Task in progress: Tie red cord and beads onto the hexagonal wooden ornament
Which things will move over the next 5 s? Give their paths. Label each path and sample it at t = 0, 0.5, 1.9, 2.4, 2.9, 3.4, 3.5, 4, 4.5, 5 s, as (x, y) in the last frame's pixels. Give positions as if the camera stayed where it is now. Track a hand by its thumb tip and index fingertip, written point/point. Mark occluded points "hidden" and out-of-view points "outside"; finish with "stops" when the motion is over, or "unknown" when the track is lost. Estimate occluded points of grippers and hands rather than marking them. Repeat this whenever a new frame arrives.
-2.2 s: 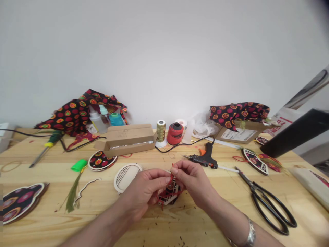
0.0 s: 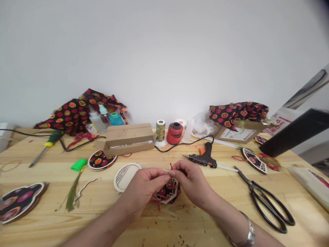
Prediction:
left hand: (171, 175)/(175, 177) (168, 173)/(168, 180) (155, 162)/(158, 157) (171, 173)/(174, 169) (171, 174)/(173, 180) (170, 177)/(170, 182) (170, 178)/(170, 182) (170, 176)/(171, 180) (165, 169)/(165, 175) (166, 168)/(164, 174)

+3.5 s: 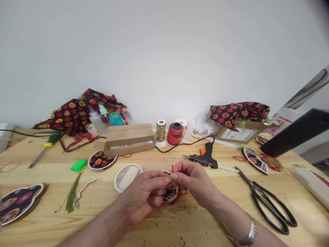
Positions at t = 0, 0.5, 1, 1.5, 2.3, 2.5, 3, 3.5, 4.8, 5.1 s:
red cord: (172, 174) (171, 173) (167, 168) (166, 169) (168, 169) (171, 170) (173, 175) (173, 175) (171, 170) (172, 170)
left hand: (171, 179)/(171, 183) (171, 177)/(172, 180) (166, 170)/(166, 175) (166, 169)/(165, 174) (166, 168)/(165, 174) (169, 172)/(171, 176) (173, 175)/(175, 183) (174, 175)/(178, 181) (171, 173)/(172, 182) (170, 173)/(168, 180)
right hand: (170, 174)/(174, 177) (170, 171)/(173, 176) (173, 167)/(171, 176) (172, 175)/(171, 180) (175, 169)/(173, 168) (172, 170)/(172, 168) (175, 166)/(173, 171) (174, 165)/(176, 172) (171, 171)/(173, 175) (176, 169)/(174, 174)

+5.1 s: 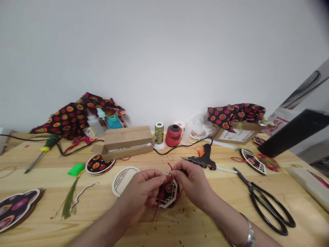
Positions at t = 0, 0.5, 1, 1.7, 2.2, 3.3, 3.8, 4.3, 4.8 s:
red cord: (170, 172) (173, 173) (172, 171) (168, 173) (168, 174) (162, 170) (161, 170) (162, 170) (167, 172)
left hand: (168, 176)/(166, 183) (172, 184)/(175, 190) (157, 171)/(160, 167) (171, 179)/(173, 175) (168, 178)/(171, 186) (162, 170)/(163, 177) (162, 169)/(163, 179) (162, 170)/(161, 176) (167, 174)/(169, 182)
right hand: (174, 172)/(173, 176) (172, 167)/(176, 174) (171, 170)/(176, 175) (167, 174)/(170, 177) (166, 174)/(170, 178) (168, 171)/(168, 180) (165, 194)/(162, 198) (155, 230)/(161, 225) (166, 175)/(167, 175)

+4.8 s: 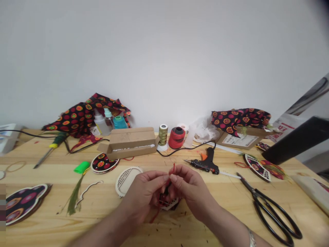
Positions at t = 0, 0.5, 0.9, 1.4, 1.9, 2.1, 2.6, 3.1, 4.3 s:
red cord: (171, 174) (173, 176) (174, 176) (173, 177) (170, 177) (172, 176) (175, 175) (178, 172) (171, 177)
left hand: (171, 176)/(173, 183) (173, 178)/(176, 183) (174, 178)/(176, 181) (174, 178)/(176, 182) (172, 178)/(171, 185) (171, 177)/(173, 185) (175, 182)/(174, 189) (166, 177)/(169, 185) (173, 181)/(174, 187)
right hand: (170, 177)/(171, 176) (174, 173)/(176, 179) (174, 172)/(178, 179) (172, 172)/(174, 178) (170, 177)/(173, 179) (171, 174)/(174, 178) (176, 170)/(177, 174) (181, 166)/(184, 173) (170, 176)/(175, 180)

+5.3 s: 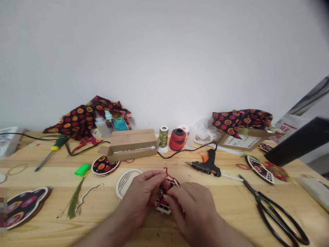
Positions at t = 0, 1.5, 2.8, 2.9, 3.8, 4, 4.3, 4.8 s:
red cord: (167, 176) (176, 178) (177, 178) (178, 178) (174, 179) (174, 180) stops
left hand: (167, 173)/(168, 176) (176, 180)/(179, 186) (177, 186)/(177, 193) (178, 190)/(179, 196) (174, 184)/(178, 177) (174, 184)/(177, 185) (176, 184)/(179, 187) (174, 184)/(174, 191)
right hand: (171, 198)/(168, 200) (176, 173)/(180, 179) (179, 174)/(180, 180) (178, 173)/(180, 179) (173, 178)/(177, 183) (172, 178)/(177, 182) stops

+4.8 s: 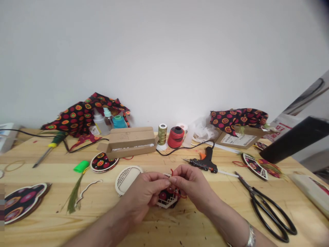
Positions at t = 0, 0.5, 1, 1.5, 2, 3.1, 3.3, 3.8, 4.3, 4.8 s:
red cord: (171, 177) (167, 172) (164, 170) (168, 172) (173, 174) (172, 175) (173, 174) (175, 174) (179, 175) (174, 174)
left hand: (172, 180)/(172, 187) (167, 172)/(167, 177) (166, 171)/(166, 173) (168, 174)/(169, 178) (173, 177)/(176, 184) (172, 177)/(174, 185) (172, 176)/(174, 179) (176, 182)/(174, 190) (177, 189)/(180, 194) (174, 182)/(175, 170)
right hand: (168, 176)/(174, 180) (172, 172)/(171, 180) (168, 199)/(163, 199) (172, 174)/(172, 171) (172, 171)/(176, 177) (172, 175)/(175, 179) (173, 173)/(176, 177) (178, 170)/(179, 175) (178, 166)/(182, 173) (172, 174)/(177, 179)

